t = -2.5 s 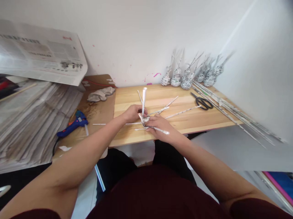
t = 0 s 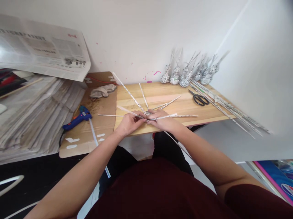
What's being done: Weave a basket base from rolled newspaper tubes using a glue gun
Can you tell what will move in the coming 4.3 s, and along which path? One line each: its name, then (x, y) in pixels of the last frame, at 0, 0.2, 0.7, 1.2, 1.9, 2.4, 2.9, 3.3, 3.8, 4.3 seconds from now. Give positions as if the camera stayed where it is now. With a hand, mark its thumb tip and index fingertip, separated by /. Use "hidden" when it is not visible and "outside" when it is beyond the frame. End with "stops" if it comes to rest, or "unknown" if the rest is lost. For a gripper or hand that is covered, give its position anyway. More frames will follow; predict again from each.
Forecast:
left hand: (146, 120)/(145, 119) (143, 120)/(144, 120) (143, 123)/(144, 121) (142, 120)/(137, 121) (144, 120)/(146, 120) (142, 119)/(145, 121) stops
right hand: (147, 122)/(144, 120) (148, 124)/(142, 119) (148, 122)/(142, 118) (147, 120)/(142, 118) (148, 121)/(142, 119) (154, 120)/(144, 120) unknown

